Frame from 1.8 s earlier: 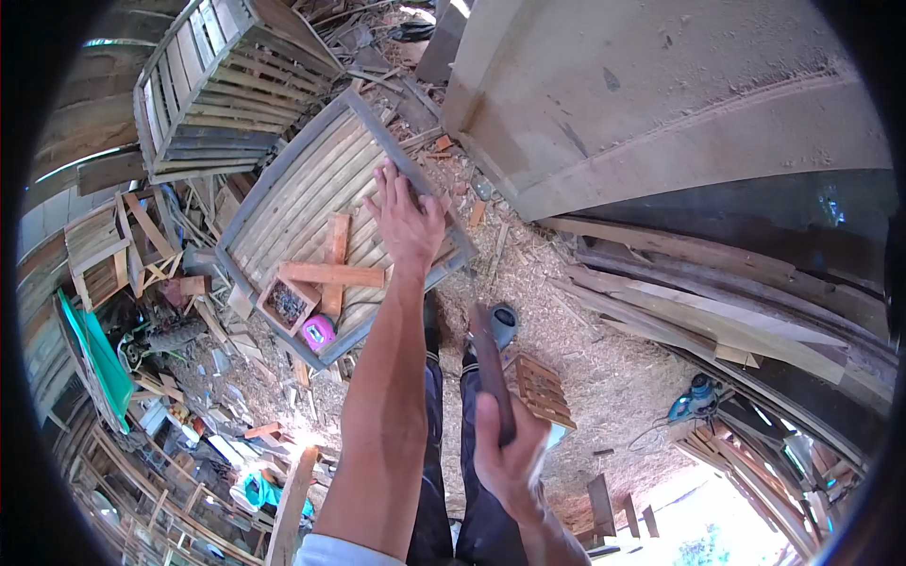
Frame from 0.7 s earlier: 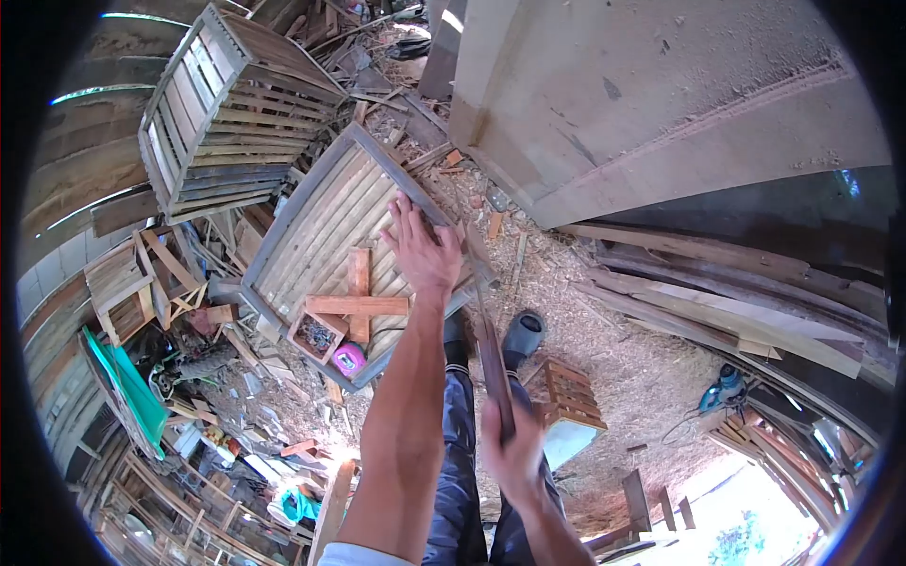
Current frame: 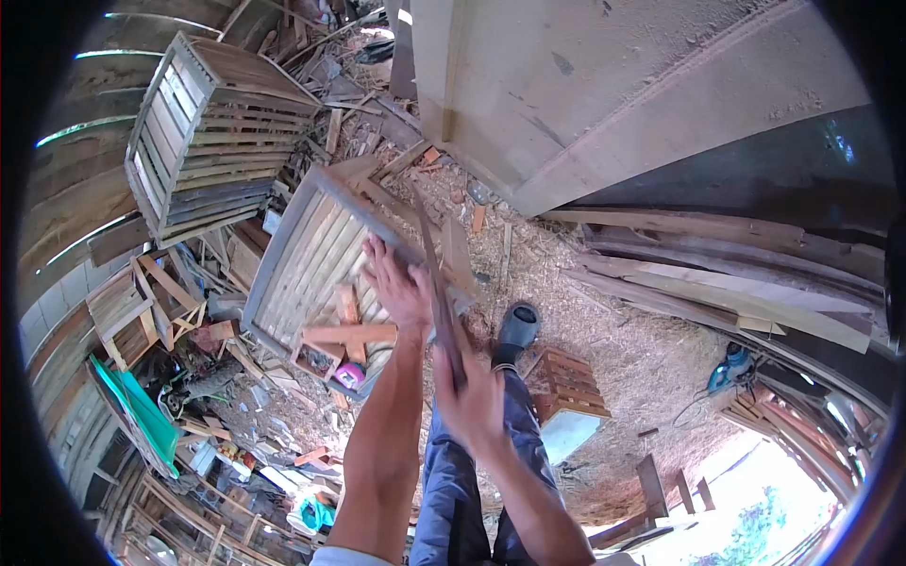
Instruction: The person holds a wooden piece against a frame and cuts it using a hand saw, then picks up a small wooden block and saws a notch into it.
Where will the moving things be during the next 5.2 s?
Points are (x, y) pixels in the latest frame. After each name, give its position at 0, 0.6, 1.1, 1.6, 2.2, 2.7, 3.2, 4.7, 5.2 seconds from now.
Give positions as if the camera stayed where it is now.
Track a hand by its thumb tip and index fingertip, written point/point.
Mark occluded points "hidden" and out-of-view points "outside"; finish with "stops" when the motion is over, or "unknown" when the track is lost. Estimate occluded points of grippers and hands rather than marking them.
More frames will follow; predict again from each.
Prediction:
hand saw with wooden handle: (437, 290) (437, 314) (431, 297) (445, 343) (449, 358) (429, 293) (436, 309) (440, 329) (429, 292)
right hand: (439, 353)/(446, 347) (436, 379)/(442, 378) (428, 357)/(438, 346) (442, 411)/(452, 415) (455, 424)/(460, 422) (422, 330)/(426, 312) (433, 354)/(438, 363) (442, 383)/(450, 395) (431, 340)/(439, 356)

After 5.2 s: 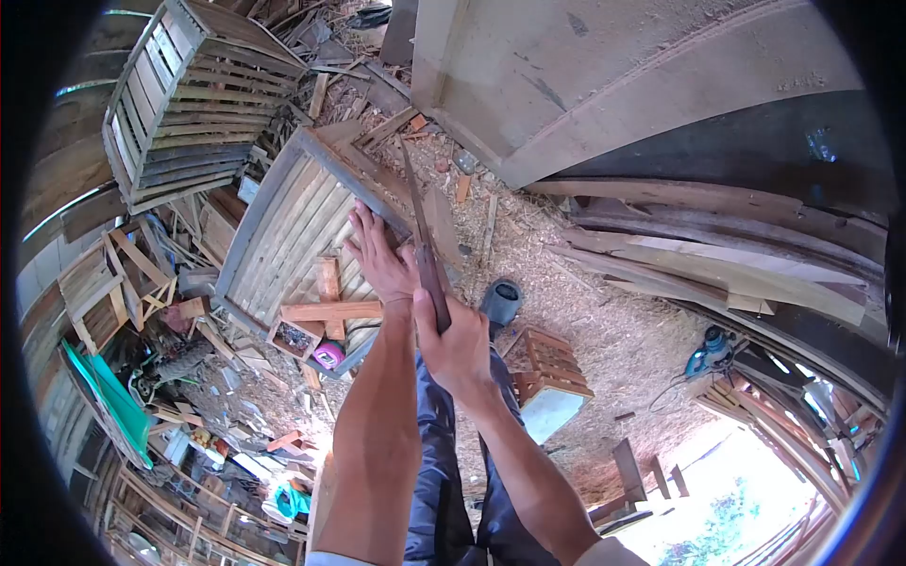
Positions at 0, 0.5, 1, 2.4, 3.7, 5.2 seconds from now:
hand saw with wooden handle: (425, 248) (434, 299) (449, 345) (430, 269) (448, 354) (447, 355)
right hand: (426, 301)/(432, 319) (430, 359)/(431, 366) (445, 435)/(452, 424) (432, 318)/(450, 340) (443, 418)/(447, 417) (443, 425)/(459, 374)

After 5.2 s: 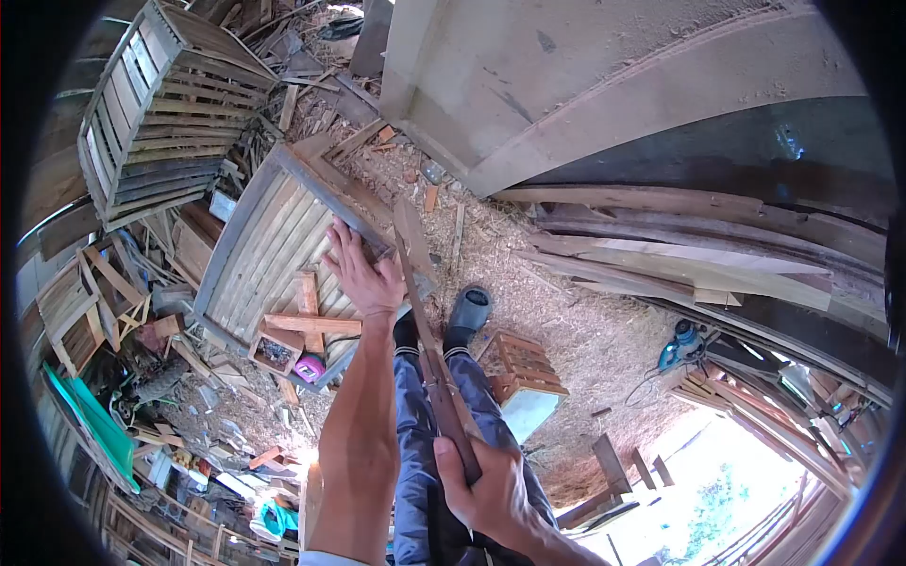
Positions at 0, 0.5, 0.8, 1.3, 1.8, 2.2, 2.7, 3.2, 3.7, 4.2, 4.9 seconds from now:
hand saw with wooden handle: (430, 361) (405, 289) (418, 355) (397, 249) (403, 268) (401, 263) (422, 338) (410, 294) (393, 236) (400, 281) (389, 239)
right hand: (432, 427)/(442, 378) (399, 341)/(408, 327) (413, 413)/(418, 402) (395, 292)/(407, 307) (395, 319)/(402, 325) (395, 331)/(406, 312) (419, 407)/(425, 375) (408, 356)/(416, 335) (385, 279)/(393, 269) (396, 340)/(403, 320) (382, 278)/(388, 280)

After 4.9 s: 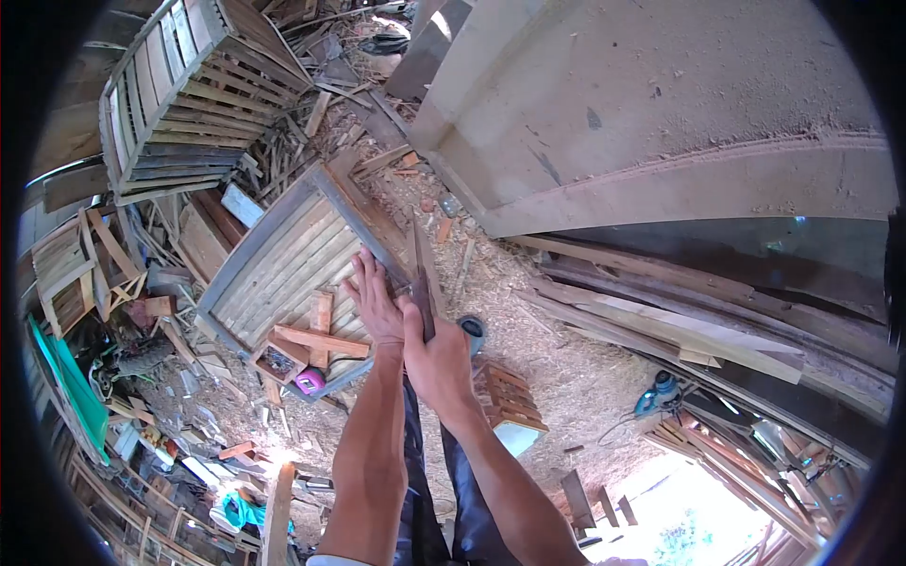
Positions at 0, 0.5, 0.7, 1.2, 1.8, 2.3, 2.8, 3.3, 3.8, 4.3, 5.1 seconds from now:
hand saw with wooden handle: (420, 283) (433, 340) (432, 312) (423, 286) (448, 358) (440, 305) (437, 308) (446, 352) (450, 395) (438, 356) (436, 329)
right hand: (412, 320)/(413, 320) (432, 412)/(432, 396) (423, 366)/(429, 349) (410, 323)/(414, 313) (435, 408)/(443, 384) (427, 352)/(435, 336) (421, 355)/(430, 357) (441, 418)/(442, 400) (447, 456)/(444, 457) (434, 419)/(443, 403) (434, 398)/(440, 409)

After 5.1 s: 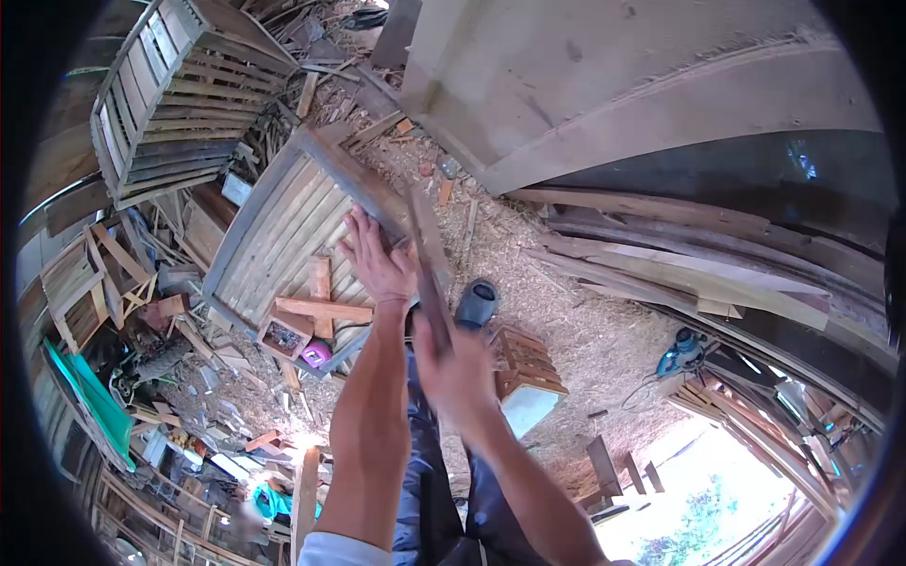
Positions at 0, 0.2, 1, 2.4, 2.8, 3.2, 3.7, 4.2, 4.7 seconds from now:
hand saw with wooden handle: (426, 276) (425, 281) (440, 284) (415, 228) (421, 239) (426, 252) (450, 320) (438, 287) (425, 250)
left hand: (396, 255)/(374, 225) (400, 244)/(372, 218) (392, 238)/(373, 211) (396, 235)/(374, 209) (394, 238)/(374, 208) (394, 248)/(372, 220) stops
right hand: (426, 349)/(438, 364) (429, 353)/(439, 365) (442, 347)/(446, 311) (409, 266)/(417, 251) (420, 301)/(424, 296) (428, 304)/(429, 288) (452, 382)/(455, 345) (440, 354)/(437, 337) (420, 308)/(428, 292)

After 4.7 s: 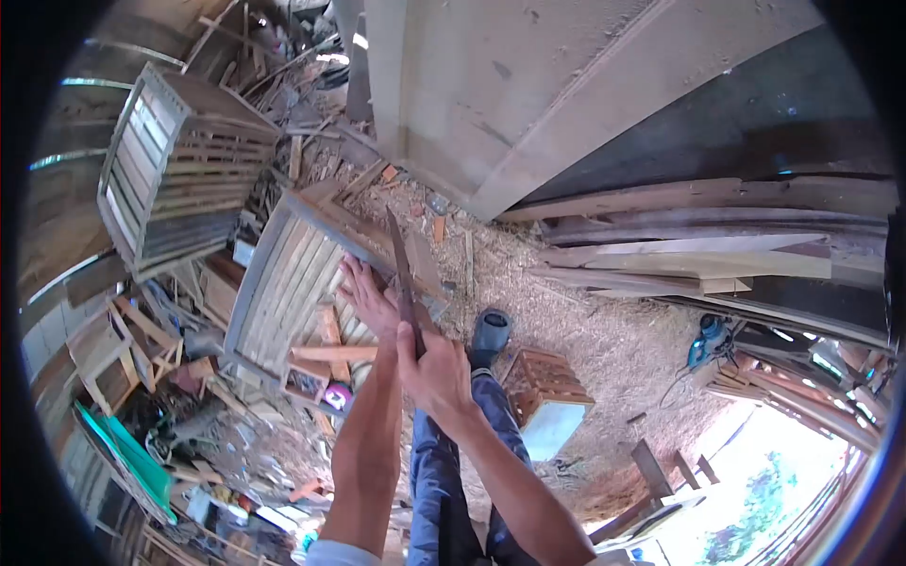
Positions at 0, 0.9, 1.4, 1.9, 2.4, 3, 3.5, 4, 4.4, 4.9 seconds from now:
hand saw with wooden handle: (403, 283) (419, 318) (427, 313) (417, 277) (457, 317) (456, 341) (466, 347) (466, 358) (445, 352) (469, 323)
small wooden block: hidden (418, 302) (410, 285) (410, 285) (410, 284) (408, 287) (410, 281) (411, 282) (407, 290) (411, 282)
right hand: (405, 336)/(413, 321) (432, 360)/(437, 379) (444, 353)/(451, 378) (406, 246)/(444, 274) (496, 356)/(495, 396) (487, 392)/(508, 400) (503, 405)/(506, 426) (495, 416)/(499, 437) (460, 421)/(479, 434) (501, 380)/(503, 409)

